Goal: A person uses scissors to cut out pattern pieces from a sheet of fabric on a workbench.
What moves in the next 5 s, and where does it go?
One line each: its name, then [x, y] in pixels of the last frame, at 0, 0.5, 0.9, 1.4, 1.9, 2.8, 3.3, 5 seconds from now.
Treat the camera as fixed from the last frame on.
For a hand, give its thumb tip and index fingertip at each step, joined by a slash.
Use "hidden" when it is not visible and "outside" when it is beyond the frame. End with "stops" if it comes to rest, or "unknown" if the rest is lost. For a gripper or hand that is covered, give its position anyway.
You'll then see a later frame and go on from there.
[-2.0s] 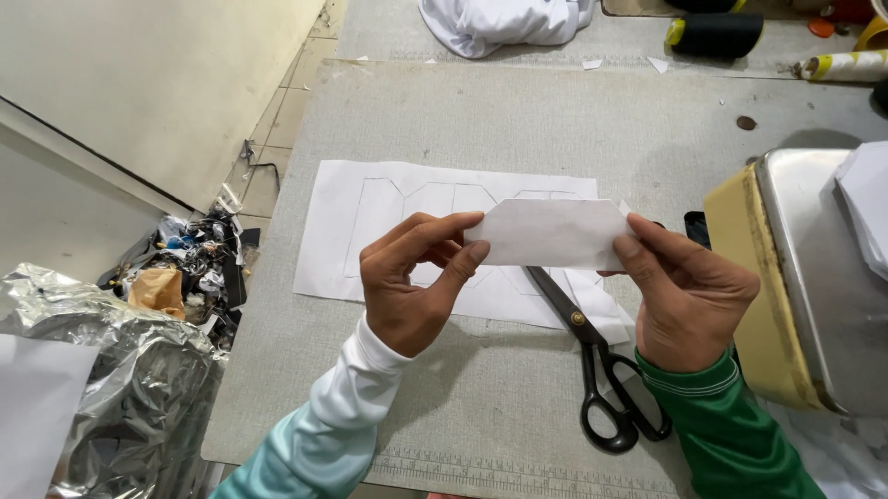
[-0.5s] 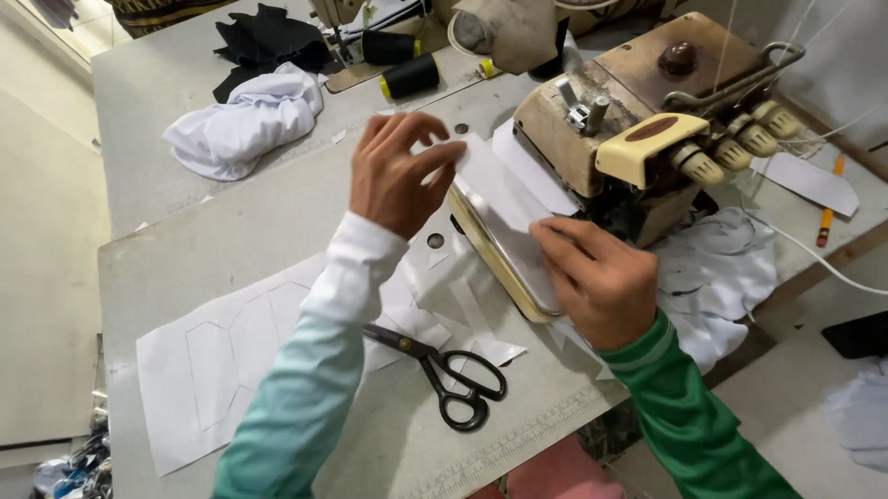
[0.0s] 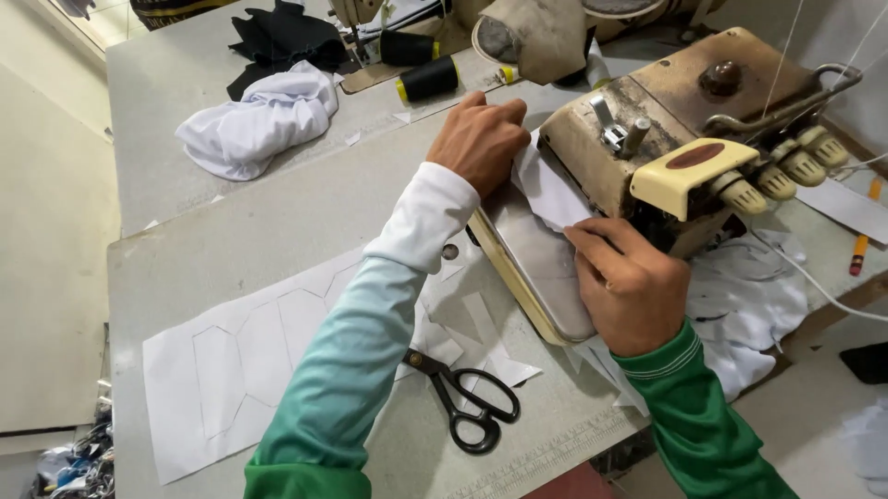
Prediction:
black tailor's scissors: [447, 381] [447, 381] [447, 381] [447, 381] [447, 381] [469, 392] [617, 449] hidden
white fabric sheet with traced patterns: [271, 358] [271, 358] [271, 358] [271, 358] [271, 358] [271, 358] [271, 358] [367, 392]
white fabric scraps: [465, 330] [465, 330] [465, 330] [465, 330] [465, 330] [465, 330] [527, 362] hidden
left hand: [515, 131]/[511, 145] [499, 207]/[515, 149] [559, 245]/[542, 199] [575, 254]/[538, 180] [365, 343]/[358, 317] [342, 333]/[351, 307] [527, 365]/[490, 288] [393, 401]/[395, 350]
right hand: [584, 236]/[566, 233] [562, 260]/[594, 276] [558, 265]/[582, 281] [548, 274]/[576, 282] [481, 406]/[483, 404] [491, 457]/[471, 382] outside/[648, 455] unknown

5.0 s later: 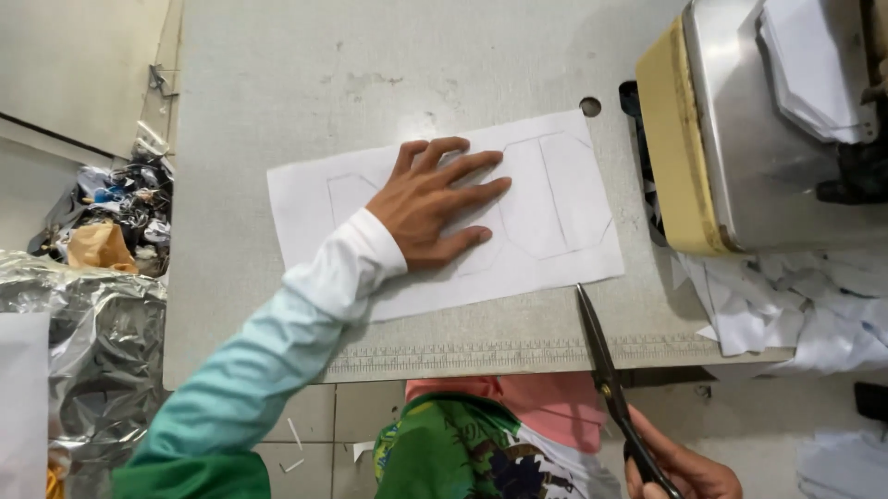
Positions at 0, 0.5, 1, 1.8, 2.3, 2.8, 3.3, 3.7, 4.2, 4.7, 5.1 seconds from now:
black tailor's scissors: hidden [590, 420] [570, 395] [570, 381] [562, 378] [560, 389] [572, 401] [568, 398] [571, 409] [567, 382] [564, 373]
white fabric sheet with traced patterns: [447, 215] [451, 245] [449, 240] [455, 233] stops
left hand: [486, 230]/[506, 178] [499, 267]/[509, 205] [499, 262]/[506, 204] [501, 257]/[505, 201] [503, 256]/[508, 200] [504, 256]/[508, 200] [503, 257]/[505, 202] [504, 258]/[507, 202] [504, 263]/[507, 203] [503, 272]/[506, 203] [505, 268]/[501, 190]

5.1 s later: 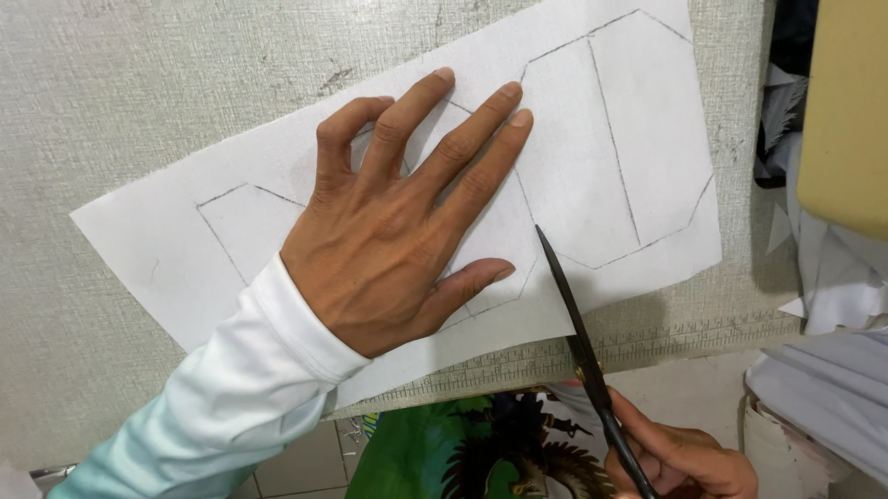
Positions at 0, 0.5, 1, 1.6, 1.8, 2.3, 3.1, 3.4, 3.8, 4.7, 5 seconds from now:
black tailor's scissors: [588, 365] [590, 360] [587, 353] [581, 346] [577, 344] [575, 339] [575, 326] [576, 325] [571, 314] [563, 294] [556, 253]
left hand: [524, 271]/[518, 123] [519, 270]/[510, 112] [518, 271]/[499, 104] [516, 273]/[495, 101] [522, 272]/[496, 101] [522, 277]/[493, 100] [525, 275]/[489, 95] [526, 272]/[486, 88] [525, 272]/[482, 84] [524, 278]/[472, 72] [536, 292]/[468, 94]
right hand: outside/[609, 383] outside/[615, 374] [619, 497]/[618, 370] [631, 472]/[614, 356] [597, 470]/[612, 353] [599, 470]/[612, 352] [592, 444]/[605, 329] [589, 439]/[602, 329] [585, 421]/[599, 320] [576, 400]/[585, 303] [578, 368]/[578, 249]

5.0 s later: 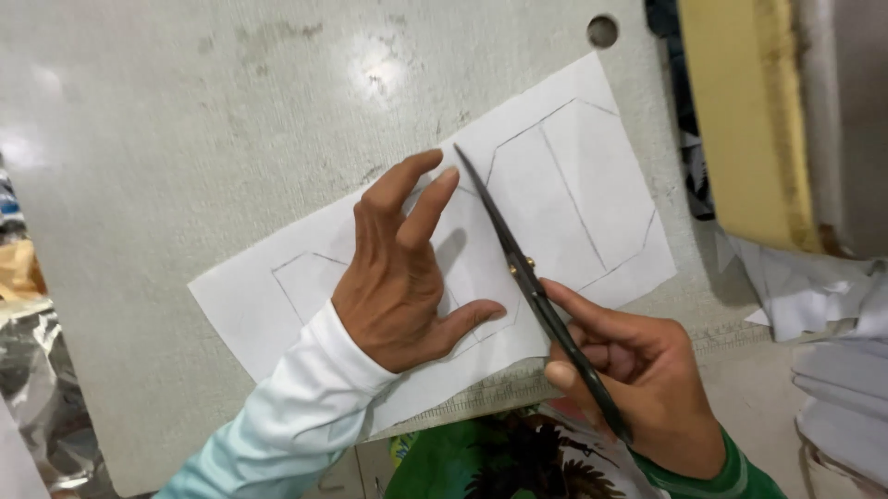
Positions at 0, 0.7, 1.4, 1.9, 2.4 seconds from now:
black tailor's scissors: [530, 281] [550, 275] [687, 340] [681, 351] [668, 370]
white fabric piece with one traced octagon: hidden [611, 246] [611, 193] [564, 125] outside
left hand: [514, 308]/[447, 180] [527, 360]/[445, 183] [571, 217]/[504, 77] [483, 81]/[438, 48] outside
right hand: [554, 365]/[549, 279] [568, 333]/[555, 260] [684, 411]/[701, 321] [664, 405]/[695, 327] [652, 421]/[681, 360]

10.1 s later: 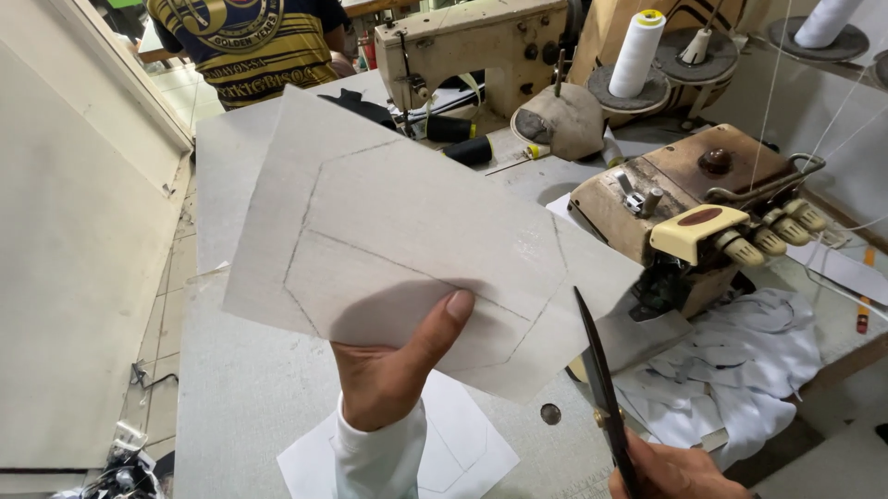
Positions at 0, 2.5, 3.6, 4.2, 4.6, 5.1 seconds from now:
black tailor's scissors: [606, 405] [631, 430] [619, 436] [614, 434] [619, 426] [620, 422]
white fabric piece with one traced octagon: [423, 252] [428, 261] [412, 273] [418, 272] [430, 274] [432, 274]
left hand: [469, 297]/[455, 301] [484, 316]/[470, 326] [482, 335]/[460, 315] [480, 327]/[465, 335] [493, 332]/[472, 314] [494, 332]/[474, 319]
right hand: [625, 427]/[612, 484] [638, 455]/outside [649, 475]/[616, 461] [635, 462]/outside outside/[629, 439] outside/[630, 440]

